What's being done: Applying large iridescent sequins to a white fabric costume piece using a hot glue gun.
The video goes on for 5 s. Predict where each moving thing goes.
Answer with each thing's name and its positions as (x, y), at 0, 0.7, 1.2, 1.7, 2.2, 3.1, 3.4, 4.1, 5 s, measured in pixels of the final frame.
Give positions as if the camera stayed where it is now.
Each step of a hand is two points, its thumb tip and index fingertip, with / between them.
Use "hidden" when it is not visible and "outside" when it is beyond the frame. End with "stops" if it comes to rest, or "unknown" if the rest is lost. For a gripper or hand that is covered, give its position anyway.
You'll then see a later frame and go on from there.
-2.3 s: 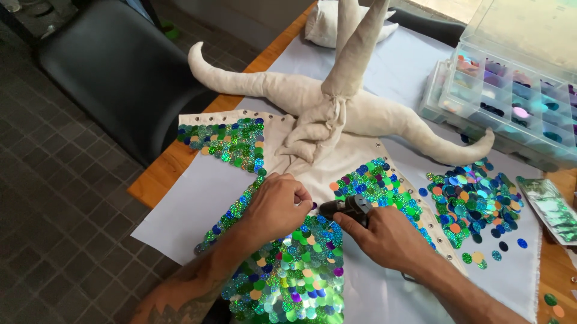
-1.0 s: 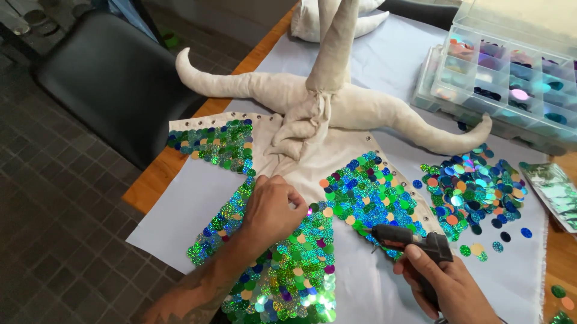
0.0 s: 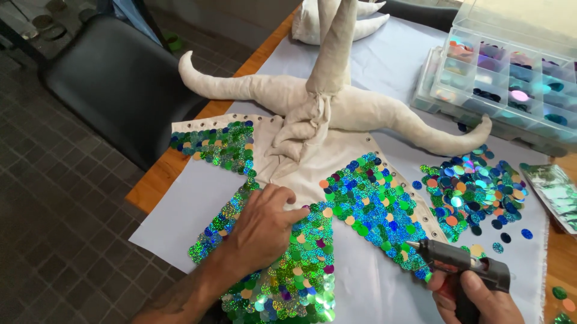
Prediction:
black hot glue gun: (462, 264) (472, 265) (486, 272) (480, 267) (484, 271) outside (572, 317) (531, 280) (329, 204)
left hand: (287, 221)/(307, 211) (281, 223)/(303, 203) (279, 232)/(301, 209) (275, 228)/(294, 201) (279, 224)/(301, 197) (419, 194)/(413, 183) (414, 185)/(412, 182) (405, 177)/(407, 173) (281, 205)/(278, 203)
right hand: (473, 275)/(444, 260) (483, 278)/(454, 262) (499, 287)/(465, 268) (488, 280)/(461, 270) (513, 280)/(486, 267) outside/(541, 319) outside/(540, 299) (538, 297)/(497, 286) (319, 213)/(336, 233)

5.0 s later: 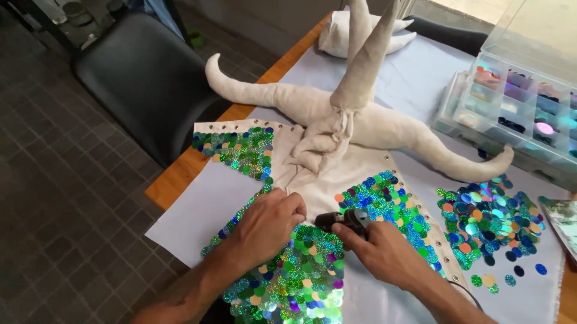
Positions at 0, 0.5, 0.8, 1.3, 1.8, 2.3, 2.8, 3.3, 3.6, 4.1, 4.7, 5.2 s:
black hot glue gun: (348, 221) (344, 217) (342, 216) (346, 219) (391, 236) (418, 264) (421, 268) (420, 264) (440, 274) (457, 286) (456, 287) (452, 289)
dark blue sequin: hidden hidden (292, 212) (306, 214) (311, 220) (316, 223) stops
left hand: (301, 217)/(298, 215) (299, 215)/(296, 211) (301, 216)/(298, 214) (305, 211)/(304, 210) (306, 214)/(307, 206) (311, 216)/(316, 214) (314, 214)/(317, 201) (315, 214)/(320, 204) (299, 212)/(311, 211) (295, 226)/(315, 222) (289, 222)/(318, 213) (287, 231)/(313, 215)
right hand: (338, 229)/(352, 251) (333, 226)/(356, 252) (332, 225)/(364, 252) (335, 228)/(362, 256) (383, 238)/(386, 274) (417, 262)/(407, 282) (420, 266)/(411, 295) (423, 271)/(409, 277) (442, 282)/(422, 273) (466, 301)/(441, 287) (465, 302)/(439, 288) (458, 300)/(437, 286)

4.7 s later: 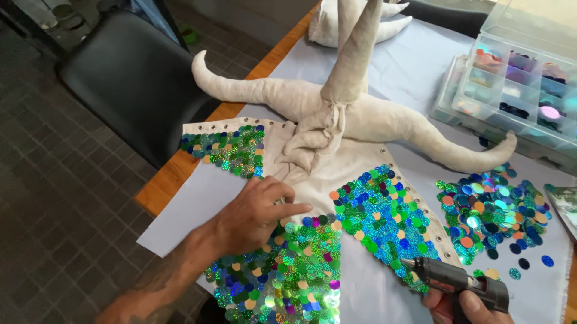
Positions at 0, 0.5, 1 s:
left hand: (279, 225)/(308, 215) (276, 235)/(302, 217) (269, 236)/(295, 200)

